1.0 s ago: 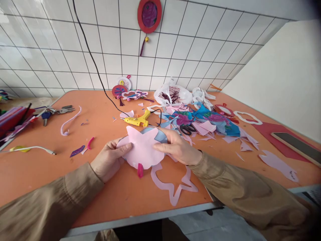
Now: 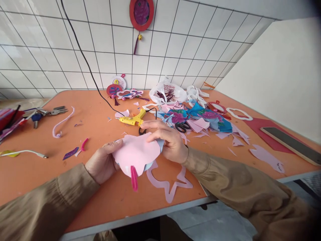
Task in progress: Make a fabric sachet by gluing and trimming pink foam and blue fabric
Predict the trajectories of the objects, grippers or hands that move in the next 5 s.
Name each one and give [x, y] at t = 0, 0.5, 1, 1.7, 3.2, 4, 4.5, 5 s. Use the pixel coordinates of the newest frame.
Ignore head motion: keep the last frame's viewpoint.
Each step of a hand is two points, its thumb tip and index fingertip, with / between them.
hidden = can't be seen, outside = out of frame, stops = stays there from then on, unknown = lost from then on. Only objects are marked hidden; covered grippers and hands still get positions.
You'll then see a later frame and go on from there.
pink foam and blue fabric sachet with tassel: [136, 153] [140, 133] [136, 154] [137, 158] [135, 152] [113, 137] [116, 133] [116, 136]
black-handled scissors: [143, 132] [143, 132] [143, 132] [143, 132] [143, 132] [147, 141] [146, 137] [147, 136]
left hand: [126, 138]/[134, 142] [106, 124]/[122, 137] [137, 152]/[134, 156] [137, 157]/[130, 167] [132, 147]/[129, 154] [103, 126]/[106, 124] [111, 126]/[115, 125] [113, 128]/[114, 128]
right hand: [147, 141]/[146, 144] [150, 128]/[150, 125] [140, 144]/[141, 141] [144, 145]/[141, 141] [155, 136]/[149, 132] [153, 145]/[141, 136] [152, 142]/[144, 133] [148, 136]/[144, 123]

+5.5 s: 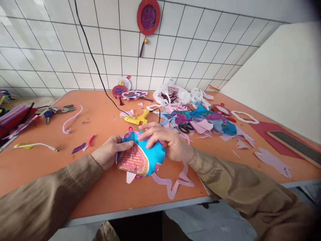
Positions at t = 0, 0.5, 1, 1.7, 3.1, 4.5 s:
pink foam and blue fabric sachet with tassel: [140, 154] [149, 145] [145, 154] [138, 150] [140, 150] [133, 140]
left hand: [137, 142]/[140, 141] [129, 138]/[142, 134] [146, 151]/[134, 160] [136, 140]/[132, 147] [140, 148]/[138, 148] [132, 137]/[131, 137]
right hand: [148, 147]/[149, 152] [151, 136]/[163, 141] [147, 143]/[162, 147] [155, 130]/[152, 135] [149, 144]/[164, 146] [159, 141]/[150, 131]

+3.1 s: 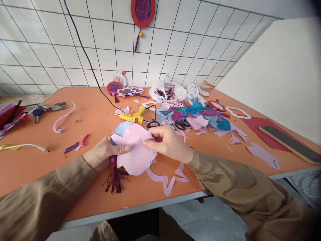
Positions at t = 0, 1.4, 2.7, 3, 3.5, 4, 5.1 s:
pink foam and blue fabric sachet with tassel: [134, 148] [127, 138] [124, 140] [124, 141] stops
black-handled scissors: [152, 127] [152, 134] stops
left hand: [134, 146]/[133, 146] [127, 135]/[126, 135] [123, 136]/[123, 133] stops
right hand: [144, 141]/[159, 143] [155, 138]/[146, 128] [163, 147]/[148, 142] [159, 149]/[147, 144] [161, 151]/[156, 147] [162, 150]/[157, 146] [161, 150]/[154, 147]

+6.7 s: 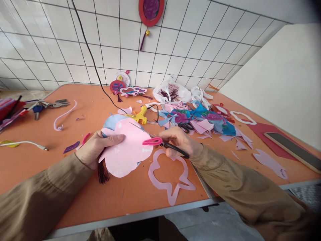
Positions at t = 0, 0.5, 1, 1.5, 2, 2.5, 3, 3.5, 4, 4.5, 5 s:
right hand: [166, 156]/[155, 150] [166, 156]/[153, 148] [167, 154]/[156, 149] [166, 155]/[153, 148] [171, 158]/[150, 151] [174, 156]/[152, 151] [173, 157]/[154, 152] [168, 158]/[153, 151] stops

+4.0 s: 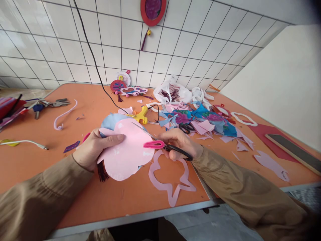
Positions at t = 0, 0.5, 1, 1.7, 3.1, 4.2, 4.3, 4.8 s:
left hand: [127, 137]/[126, 138] [127, 137]/[125, 140] [126, 137]/[126, 140] [128, 139]/[130, 141] [129, 140]/[133, 138] [128, 140]/[133, 135] stops
right hand: [168, 161]/[157, 152] [170, 162]/[155, 152] [168, 160]/[157, 151] [165, 158]/[151, 149] [164, 157]/[152, 148] stops

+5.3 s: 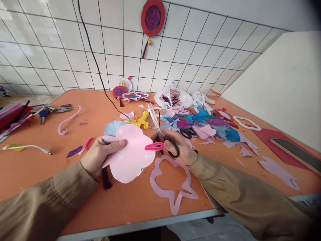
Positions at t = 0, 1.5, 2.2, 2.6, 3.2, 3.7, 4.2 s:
pink foam and blue fabric sachet with tassel: [129, 151] [134, 161] [131, 153] stops
black-handled scissors: [159, 131] [158, 138] [156, 143] [155, 143] [158, 149] stops
left hand: [129, 142]/[129, 145] [137, 148]/[134, 152] [130, 142]/[129, 147] [132, 143]/[130, 145] stops
right hand: [164, 143]/[154, 141] [163, 151]/[152, 145] [168, 156]/[154, 157] [163, 156]/[146, 152] [160, 160]/[148, 156] [156, 160]/[144, 154] [154, 161]/[144, 155]

